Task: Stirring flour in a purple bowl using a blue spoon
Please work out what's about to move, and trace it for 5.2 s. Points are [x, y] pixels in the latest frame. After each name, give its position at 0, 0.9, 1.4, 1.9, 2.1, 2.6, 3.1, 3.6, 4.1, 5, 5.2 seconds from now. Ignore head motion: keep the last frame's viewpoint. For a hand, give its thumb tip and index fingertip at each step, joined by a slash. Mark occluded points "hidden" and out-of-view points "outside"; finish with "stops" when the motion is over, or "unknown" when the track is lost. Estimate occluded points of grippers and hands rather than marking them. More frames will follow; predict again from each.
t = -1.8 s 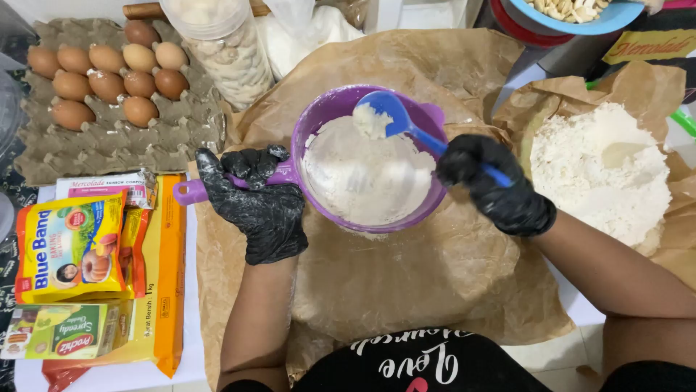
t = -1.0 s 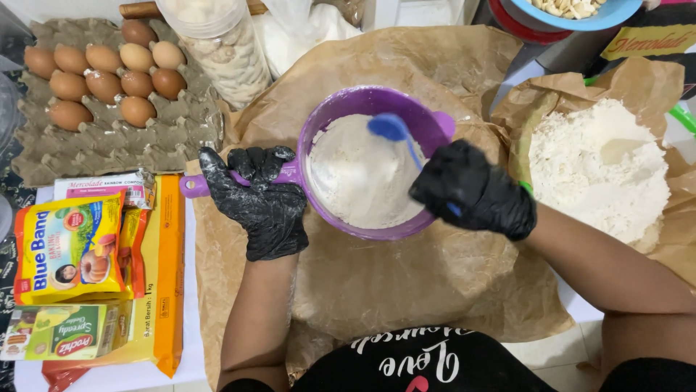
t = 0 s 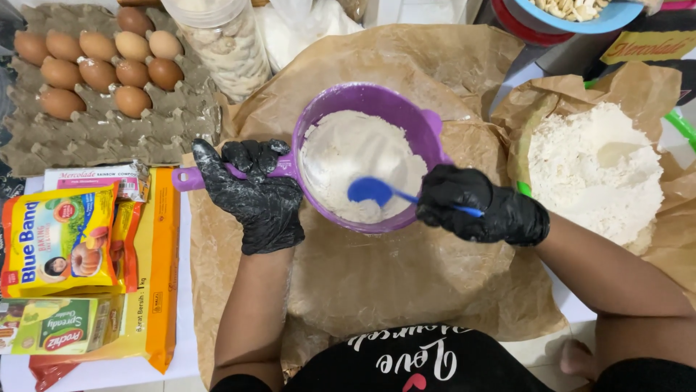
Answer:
purple plastic sieve bowl with handle: [367, 158] [363, 157] [373, 171] [377, 176] [378, 172] [382, 177] [381, 177] [363, 158] [365, 152] [367, 155] [369, 157]
blue plastic spoon: [398, 195] [420, 159] [393, 178] [377, 191] [403, 147] [390, 164] [374, 188] [419, 185] [381, 185] [409, 148] [386, 188]
left hand: [200, 156]/[239, 169] [189, 148]/[234, 170] [212, 151]/[252, 167] [221, 152]/[259, 168] [220, 154]/[255, 167] [223, 149]/[262, 170] [224, 146]/[261, 170] [204, 153]/[244, 169] [193, 155]/[243, 174] [195, 151]/[240, 169] [198, 151]/[243, 168]
right hand: [448, 236]/[423, 205] [433, 208]/[423, 194] [413, 234]/[400, 213] [409, 238]/[394, 220] [413, 217]/[403, 202] [407, 224]/[394, 205] [397, 227]/[388, 215] [412, 203]/[425, 216] [411, 171]/[402, 169] [415, 190]/[417, 180] [401, 212]/[398, 211]

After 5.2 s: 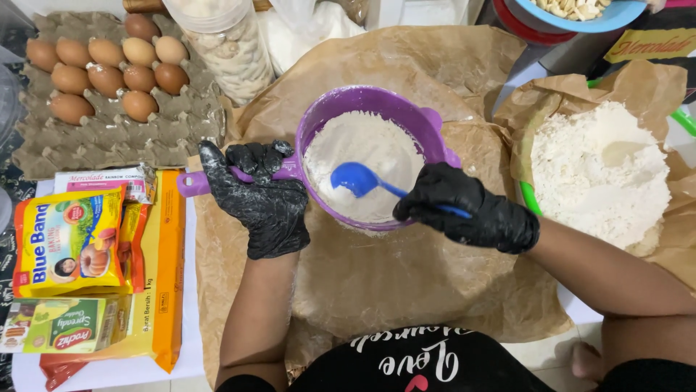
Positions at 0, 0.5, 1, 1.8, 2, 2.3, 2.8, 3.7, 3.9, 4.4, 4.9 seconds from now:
purple plastic sieve bowl with handle: [370, 158] [367, 154] [366, 154] [366, 156] [365, 158] [369, 158] [371, 161] [377, 165] [379, 165] [381, 170] [382, 172]
blue plastic spoon: [387, 188] [400, 168] [420, 150] [424, 161] [404, 195] [422, 151] [393, 173] [381, 189] [406, 143] [388, 169] [377, 188]
left hand: [202, 153]/[246, 169] [198, 152]/[240, 169] [199, 153]/[240, 168] [199, 157]/[239, 170] [201, 162]/[241, 167] [205, 158]/[244, 170] [211, 164]/[249, 165] [211, 152]/[252, 170] [213, 150]/[254, 173] [217, 147]/[258, 171] [223, 151]/[258, 171]
right hand: [403, 212]/[399, 211] [420, 194]/[406, 191] [430, 179]/[421, 173] [434, 214]/[424, 196] [427, 209]/[421, 191] [425, 190]/[421, 175] [412, 214]/[407, 203] [410, 214]/[397, 203] [412, 207]/[397, 197] [406, 216]/[396, 203] [414, 232]/[392, 223]

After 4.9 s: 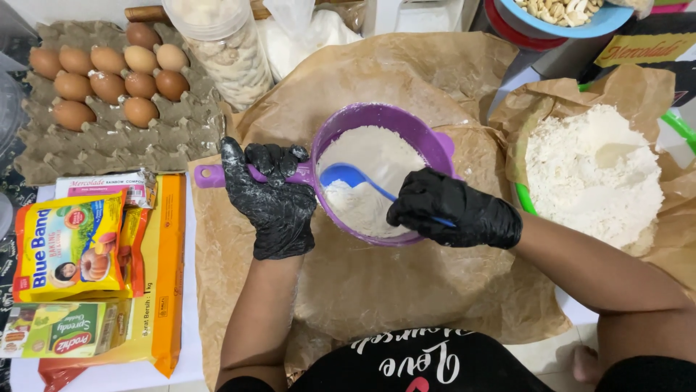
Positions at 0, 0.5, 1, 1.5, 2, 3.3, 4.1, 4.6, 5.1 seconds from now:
purple plastic sieve bowl with handle: [381, 173] [379, 167] [369, 159] [371, 161] [373, 159] [375, 165] [382, 176] [367, 163] [362, 158]
blue plastic spoon: [376, 189] [386, 200] [393, 167] [388, 184] [386, 195] [387, 180] [390, 169] [382, 196] [405, 135]
left hand: [225, 154]/[259, 173] [224, 162]/[261, 170] [196, 159]/[242, 175] [203, 160]/[246, 174] [209, 168]/[247, 175] [210, 156]/[253, 177] [226, 148]/[260, 172] [199, 157]/[242, 171] [200, 159]/[236, 162]
right hand: [413, 232]/[391, 224] [408, 215]/[399, 208] [433, 203]/[422, 191] [409, 225]/[402, 212] [434, 225]/[408, 207] [420, 183]/[406, 163] [409, 206]/[392, 179] [415, 207]/[393, 200] [419, 158]/[410, 146]

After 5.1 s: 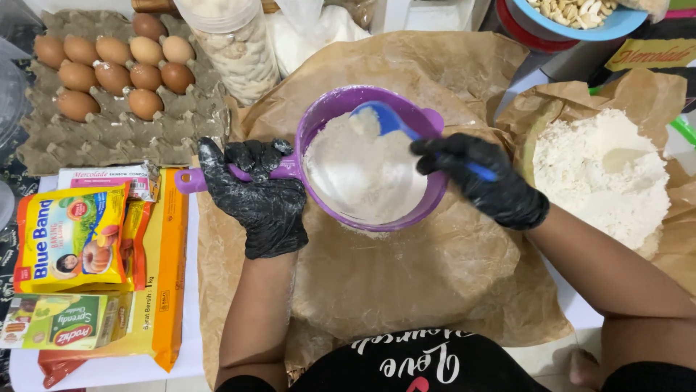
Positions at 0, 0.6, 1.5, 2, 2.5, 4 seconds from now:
purple plastic sieve bowl with handle: [370, 158] [371, 160] [364, 163] [377, 162] [376, 145] [398, 124]
blue plastic spoon: [413, 135] [384, 182] [414, 159] [409, 191] [440, 135] [458, 122]
left hand: [207, 155]/[243, 159] [205, 154]/[248, 166] [204, 150]/[243, 158] [225, 163]/[256, 153] [209, 148]/[237, 153] [254, 119]/[271, 147]
right hand: [427, 159]/[418, 147] [408, 206]/[401, 201] [422, 207]/[419, 194] [441, 158]/[432, 174] [440, 145]/[444, 124] [454, 125]/[465, 100]

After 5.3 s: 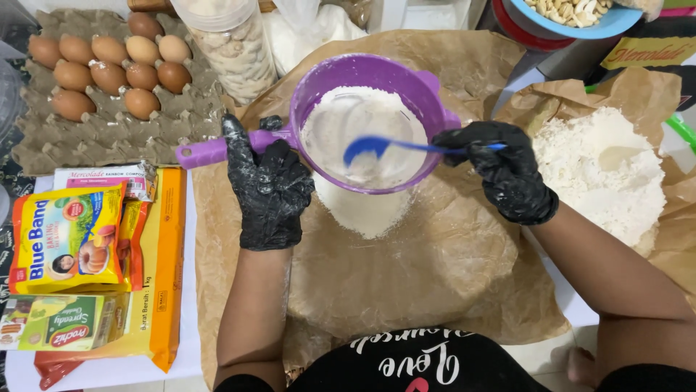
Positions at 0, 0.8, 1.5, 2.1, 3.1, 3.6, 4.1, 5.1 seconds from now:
purple plastic sieve bowl with handle: [365, 124] [368, 118] [376, 124] [378, 130] [420, 129] [449, 117] [447, 124] [396, 137]
blue plastic spoon: [411, 147] [415, 155] [399, 132] [413, 150] [443, 127] [469, 125] [471, 131] [434, 116]
left hand: [224, 128]/[256, 169] [226, 132]/[255, 178] [235, 139]/[259, 179] [240, 136]/[259, 175] [263, 107]/[291, 157] [279, 106]/[291, 111] [326, 122]/[248, 67] [293, 179]/[265, 164]
right hand: [468, 159]/[456, 150] [448, 203]/[434, 182] [418, 184]/[405, 156] [445, 194]/[427, 154] [444, 152]/[434, 131] [459, 158]/[452, 143] [457, 155]/[451, 143] [460, 136]/[457, 111]

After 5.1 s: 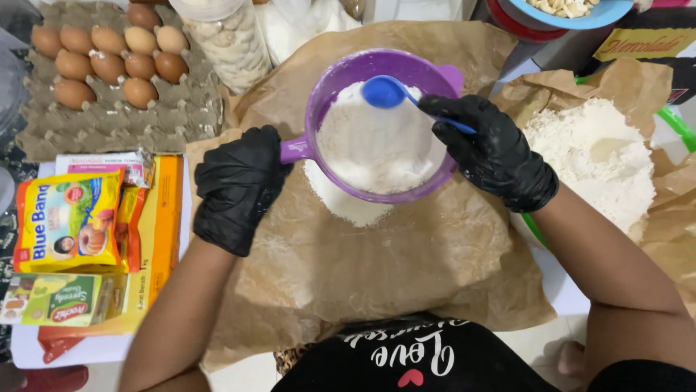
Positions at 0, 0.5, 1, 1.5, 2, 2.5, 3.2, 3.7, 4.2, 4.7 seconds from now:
purple plastic sieve bowl with handle: [382, 125] [362, 124] [380, 122] [372, 109] [370, 122] [373, 130] [369, 126] [392, 135] [363, 108] [379, 118]
blue plastic spoon: [413, 102] [397, 155] [391, 155] [384, 130] [413, 123] [394, 163] [408, 142] [381, 120] [385, 166] [392, 102]
left hand: [280, 165]/[252, 150] [261, 170]/[235, 157] [273, 159]/[250, 145] [278, 163]/[257, 148] [292, 175]/[273, 158] [296, 183]/[281, 170] [301, 179]/[279, 156] [313, 180]/[293, 174] [282, 175]/[272, 169] [293, 167]/[283, 168]
right hand: [438, 121]/[435, 97] [432, 190]/[410, 172] [426, 189]/[409, 170] [417, 181]/[411, 158] [418, 181]/[412, 159] [409, 205]/[395, 184] [411, 193]/[420, 179] [400, 171]/[387, 144] [417, 202]/[401, 183] [417, 154]/[408, 130]

